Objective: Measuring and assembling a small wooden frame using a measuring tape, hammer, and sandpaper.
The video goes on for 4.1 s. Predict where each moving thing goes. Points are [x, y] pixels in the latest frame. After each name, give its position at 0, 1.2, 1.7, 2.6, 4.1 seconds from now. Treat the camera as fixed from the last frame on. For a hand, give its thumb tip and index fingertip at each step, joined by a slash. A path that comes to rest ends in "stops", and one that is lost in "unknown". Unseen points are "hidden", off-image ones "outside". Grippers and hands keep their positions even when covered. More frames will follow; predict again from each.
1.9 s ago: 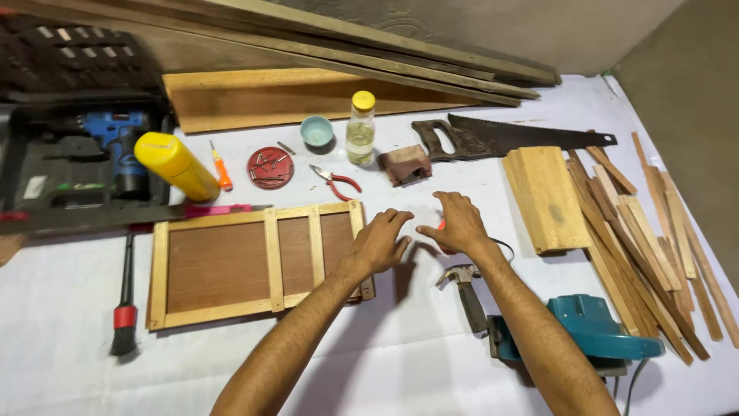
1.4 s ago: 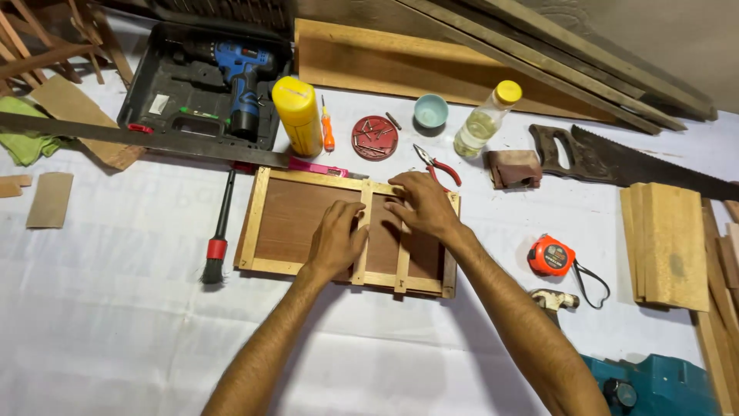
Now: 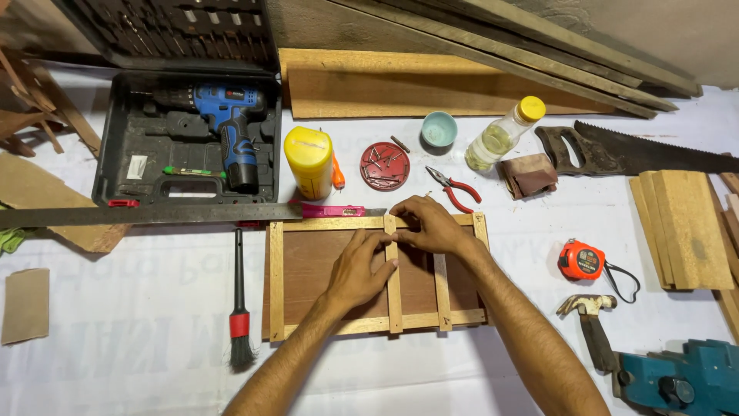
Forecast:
claw hammer: [592, 327] [592, 327] [592, 327] [579, 328] [491, 222]
small metal nail: hidden hidden [449, 191] [582, 309] [371, 226]
left hand: [395, 262]/[391, 239] [385, 156]/[374, 149] [451, 196]/[445, 189] [588, 309]/[588, 303] [359, 225]/[358, 220]
right hand: [393, 238]/[393, 213] [422, 152]/[424, 143] [455, 192]/[452, 189] [598, 357]/[617, 346] [519, 262]/[511, 260]

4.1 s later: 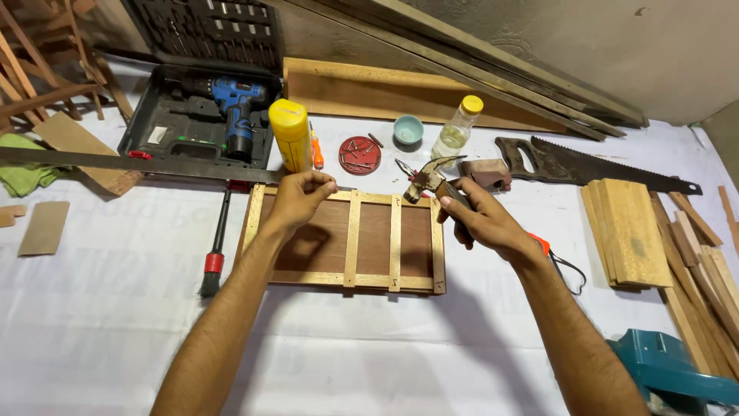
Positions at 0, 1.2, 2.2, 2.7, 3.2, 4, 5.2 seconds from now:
claw hammer: [445, 194] [415, 176] [377, 176] [376, 181] [375, 180] [462, 194] [535, 285]
small metal nail: [344, 188] [357, 188] [358, 187] [357, 187] [357, 187] [359, 191] [358, 185]
left hand: [334, 186]/[334, 184] [354, 176]/[353, 175] [351, 179]/[351, 173] [352, 180]/[352, 175] [352, 180]/[351, 175] [363, 184]/[359, 182] [463, 263]/[466, 245]
right hand: [444, 199]/[444, 203] [410, 171]/[410, 173] [372, 175]/[376, 160] [372, 183]/[377, 168] [371, 182]/[375, 168] [460, 197]/[466, 192] [474, 256]/[481, 246]

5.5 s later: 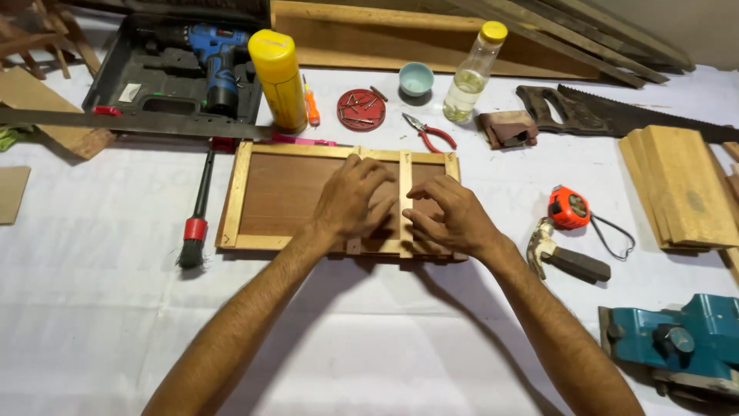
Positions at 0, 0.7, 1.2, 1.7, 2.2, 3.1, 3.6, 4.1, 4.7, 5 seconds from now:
small dark red-brown sandpaper: [513, 134] [513, 134] [513, 134] [513, 134] [513, 134] [558, 127] [563, 138] [616, 178] [545, 165] [527, 160]
left hand: [391, 199]/[390, 181] [348, 252]/[344, 204] [350, 254]/[348, 205] [452, 247]/[463, 208] [530, 175]/[534, 146] [559, 128]/[565, 104] [568, 115]/[566, 131] [656, 158]/[643, 163] [541, 163]/[525, 151] [517, 158]/[515, 148]
right hand: [408, 214]/[413, 197] [349, 253]/[356, 219] [352, 251]/[357, 220] [473, 260]/[478, 236] [572, 216]/[592, 178] [585, 143]/[590, 127] [606, 145]/[593, 127] [631, 176]/[615, 163] [565, 159]/[564, 155] [537, 157]/[544, 144]

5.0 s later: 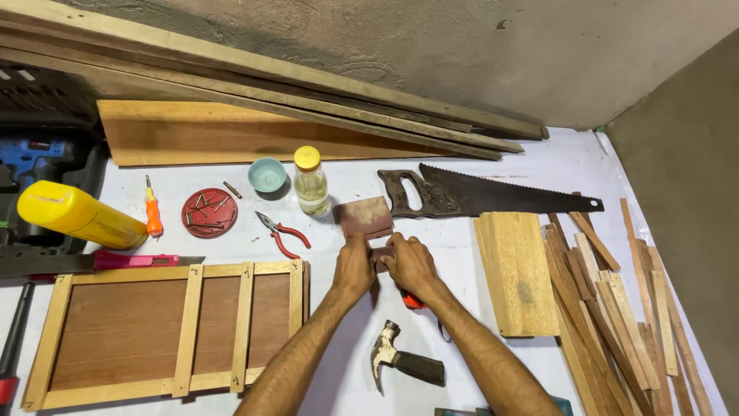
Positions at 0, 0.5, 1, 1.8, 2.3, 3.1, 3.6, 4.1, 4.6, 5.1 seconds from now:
folded tan sandpaper: hidden hidden outside outside outside outside [7, 310] [117, 291] [136, 346] [188, 337]
left hand: [371, 255]/[365, 246] [347, 254]/[332, 243] [175, 351]/[140, 338] outside outside outside outside outside outside/[17, 398] [132, 378]/[148, 362]
right hand: [384, 258]/[392, 243] [390, 246]/[406, 229] [239, 333]/[252, 299] outside outside outside outside [82, 330]/[94, 312] [120, 393]/[115, 376] [171, 385]/[154, 370]

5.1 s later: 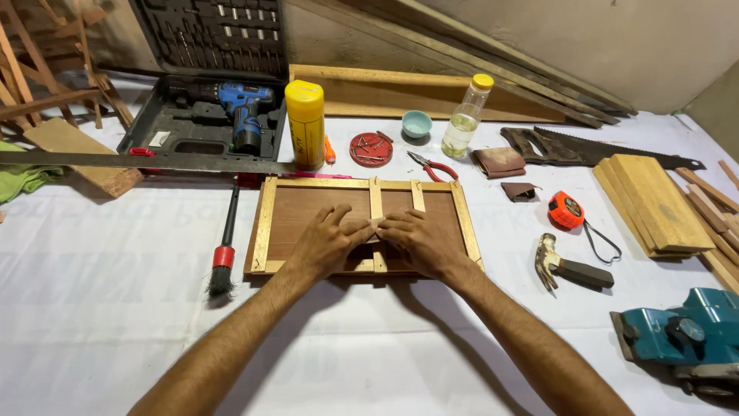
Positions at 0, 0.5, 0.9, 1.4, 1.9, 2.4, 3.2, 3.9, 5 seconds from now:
folded tan sandpaper: [376, 229] [371, 206] [370, 193] [374, 231] [371, 215] [371, 192] [370, 221] [371, 212] [370, 185]
left hand: [357, 239]/[371, 225] [359, 221]/[369, 212] [359, 216]/[365, 198] [359, 259]/[368, 232] [357, 232]/[367, 218] [355, 211]/[361, 199] [358, 243]/[369, 228] [353, 229]/[370, 217] [356, 205]/[365, 197]
right hand: [392, 244]/[379, 230] [387, 225]/[374, 204] [400, 214]/[379, 199] [399, 251]/[382, 233] [398, 235]/[380, 219] [401, 218]/[379, 198] [394, 242]/[379, 225] [394, 230]/[380, 215] [395, 208]/[381, 192]

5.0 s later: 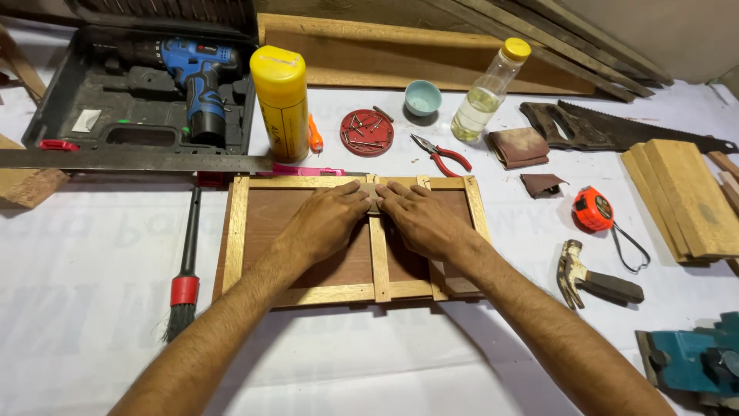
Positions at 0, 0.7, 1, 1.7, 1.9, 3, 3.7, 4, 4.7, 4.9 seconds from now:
folded tan sandpaper: [373, 196] [376, 252] [373, 214] [372, 203] [345, 220] [43, 296] [50, 295] stops
left hand: [352, 217]/[364, 207] [354, 278]/[370, 263] [353, 234]/[368, 216] [341, 211]/[329, 210] [301, 241]/[285, 215] outside [286, 280]/[282, 253] [378, 340]/[370, 275] [378, 324]/[375, 267] [376, 328]/[373, 272]
right hand: [400, 220]/[383, 198] [404, 289]/[391, 260] [402, 234]/[384, 211] [402, 218]/[389, 204] [358, 229]/[343, 220] [10, 302]/outside [341, 257]/[345, 237] [390, 323]/[389, 261] [382, 324]/[387, 275] [380, 329]/[392, 289]

